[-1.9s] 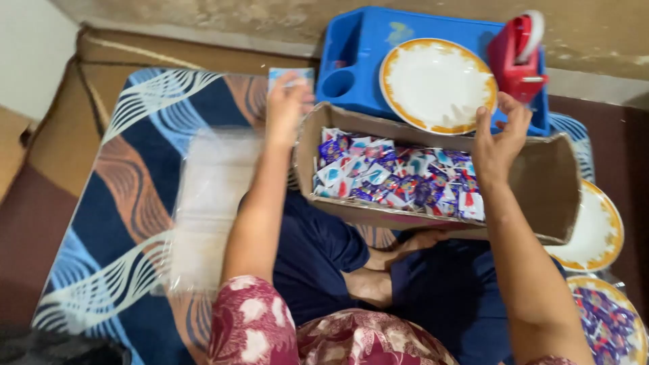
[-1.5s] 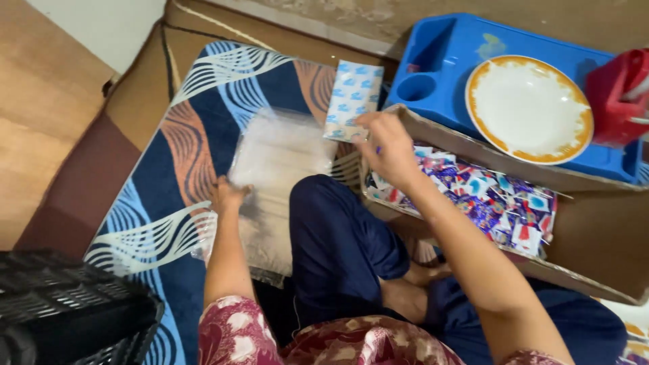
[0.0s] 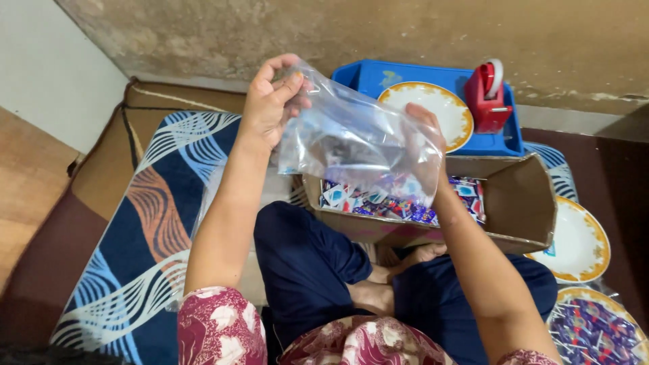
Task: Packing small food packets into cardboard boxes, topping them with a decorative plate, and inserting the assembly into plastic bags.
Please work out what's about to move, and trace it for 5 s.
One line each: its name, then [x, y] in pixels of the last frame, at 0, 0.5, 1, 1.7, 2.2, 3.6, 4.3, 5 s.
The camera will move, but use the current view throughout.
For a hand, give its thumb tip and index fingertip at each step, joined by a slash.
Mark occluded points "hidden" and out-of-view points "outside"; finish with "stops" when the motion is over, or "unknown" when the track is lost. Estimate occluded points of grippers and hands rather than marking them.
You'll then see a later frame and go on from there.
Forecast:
clear plastic bag: [360, 137] [431, 103] [412, 129] [422, 143] [424, 141] [415, 134] [423, 106] [421, 96]
left hand: [298, 79]/[293, 62] [375, 137]/[350, 124] [361, 141]/[351, 130] [382, 184]/[372, 159] [360, 156]/[362, 151] [357, 166]/[358, 156] [382, 113]/[381, 111] [367, 111]/[381, 113]
right hand: [404, 129]/[405, 114] [469, 104]/[459, 109] [468, 134]/[487, 125] [458, 177]/[467, 176] [453, 186]/[478, 167] [460, 182]/[457, 176] [474, 129]/[477, 129] [495, 140]/[492, 135]

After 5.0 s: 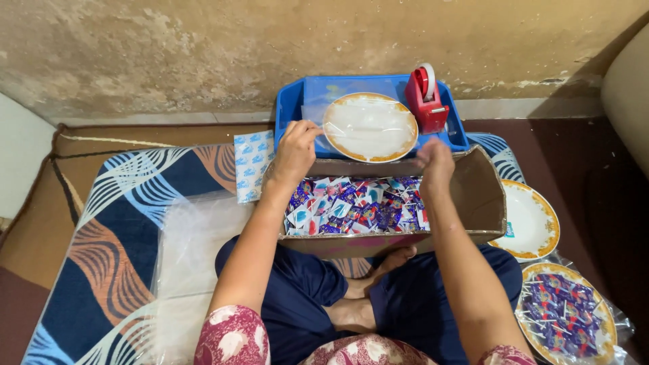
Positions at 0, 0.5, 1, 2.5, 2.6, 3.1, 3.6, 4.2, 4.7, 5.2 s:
white plate with orange rim: [370, 127] [390, 152] [412, 255] [372, 152] [371, 129] [364, 118] [368, 127] stops
clear plastic bag: [355, 117] [355, 124] [363, 130] [356, 118] [364, 113] [362, 101] [362, 111] stops
left hand: [310, 134]/[323, 134] [318, 125]/[325, 109] [334, 131]/[342, 114] [323, 157]/[320, 136] [326, 138]/[319, 115] [319, 122]/[323, 108] [335, 191]/[330, 195] [314, 239]/[318, 209] [342, 233]/[332, 198] [316, 200]/[321, 186]
right hand: [434, 144]/[432, 139] [426, 160]/[437, 154] [460, 226]/[460, 196] [418, 162]/[432, 147] [418, 143]/[435, 129] [402, 135]/[423, 114] [410, 195]/[414, 192] [407, 252]/[411, 216] [377, 228]/[378, 221] [383, 194]/[382, 177]

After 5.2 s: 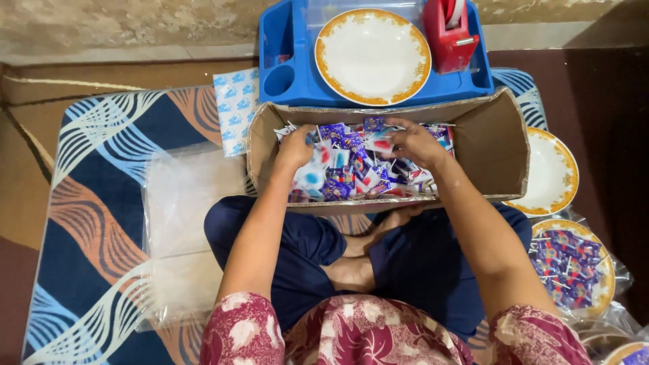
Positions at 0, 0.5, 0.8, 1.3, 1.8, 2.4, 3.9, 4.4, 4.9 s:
purple lollipop packet: hidden hidden hidden hidden hidden [352, 74] [355, 52] stops
purple lollipop packet: hidden hidden hidden hidden hidden [385, 74] [386, 57] stops
purple lollipop packet: hidden hidden hidden hidden hidden hidden [344, 134] [320, 127] [363, 83]
purple lollipop packet: hidden hidden hidden hidden hidden hidden [372, 132] [377, 134] [384, 80]
left hand: [311, 146]/[316, 130] [306, 146]/[312, 139] [305, 153]/[306, 154] [309, 154]/[309, 147] [301, 150]/[302, 149] [346, 79]/[346, 82] [331, 138]/[333, 135] [293, 143]/[293, 137] [351, 87]/[350, 84]
right hand: [387, 141]/[385, 121] [405, 134]/[402, 131] [395, 151]/[388, 149] [388, 162]/[400, 158] [411, 156]/[409, 152] [402, 82]/[406, 77] [386, 143]/[387, 143] [399, 155]/[395, 155] [398, 89]/[405, 84]

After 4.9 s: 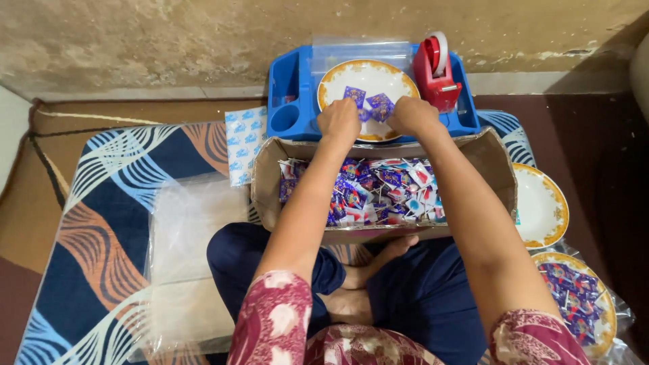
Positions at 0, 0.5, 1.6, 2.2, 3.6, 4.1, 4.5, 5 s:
purple lollipop packet: [361, 115] [356, 102] stops
purple lollipop packet: hidden hidden [316, 169] [330, 167] [363, 88] stops
purple lollipop packet: hidden hidden [384, 184] [386, 166] [383, 77] stops
left hand: [350, 118]/[350, 116] [322, 152]/[320, 158] [317, 185]/[304, 177] [312, 185]/[314, 184] [349, 193]/[364, 185] [313, 175]/[315, 176] [327, 176]/[328, 176] [309, 174]/[308, 176]
right hand: [395, 120]/[401, 115] [397, 167]/[396, 165] [403, 187]/[401, 188] [409, 181]/[405, 177] [377, 173]/[378, 174] [406, 182]/[406, 182] [401, 187]/[400, 188] [404, 190]/[402, 190]

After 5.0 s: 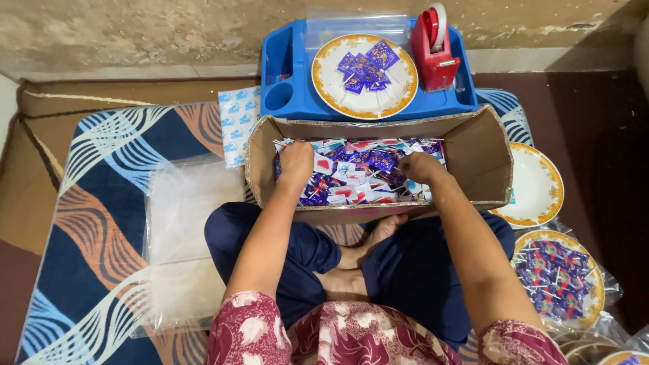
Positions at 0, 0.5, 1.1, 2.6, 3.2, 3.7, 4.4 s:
purple lollipop packet: [382, 162] [381, 95] [378, 75] stops
left hand: [308, 154]/[306, 156] [329, 104]/[327, 105] [316, 136]/[312, 141] [324, 173]/[329, 164] [321, 162]/[323, 163] [323, 163]/[323, 162] [318, 113]/[318, 107]
right hand: [403, 171]/[401, 171] [400, 114]/[402, 111] [413, 132]/[414, 132] [391, 168]/[383, 157] [373, 183]/[370, 179] [388, 156]/[387, 152] [415, 107]/[413, 100]

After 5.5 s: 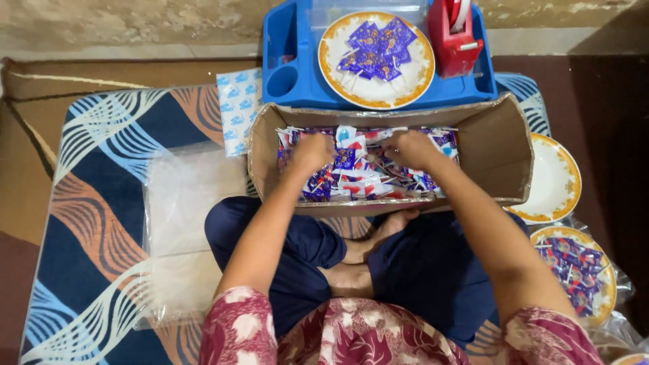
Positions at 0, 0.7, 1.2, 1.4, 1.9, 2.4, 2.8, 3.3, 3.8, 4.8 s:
purple lollipop packet: hidden hidden [327, 141] [325, 142] [364, 87] [360, 65] stops
purple lollipop packet: hidden hidden hidden [374, 156] [405, 83] [398, 60] [391, 56] stops
left hand: [329, 155]/[328, 154] [315, 154]/[313, 151] [313, 156]/[311, 153] [308, 161]/[310, 162] [355, 110]/[350, 106] [366, 96]/[361, 92] [324, 139]/[321, 146] [328, 163]/[328, 164] [334, 163]/[346, 158] [331, 159]/[342, 152]
right hand: [389, 153]/[386, 150] [365, 159]/[351, 145] [376, 154]/[375, 152] [398, 160]/[399, 154] [422, 92]/[430, 91] [416, 75]/[420, 73] [419, 116]/[419, 121] [366, 161]/[356, 144] [380, 152]/[388, 149] [395, 177]/[381, 168]

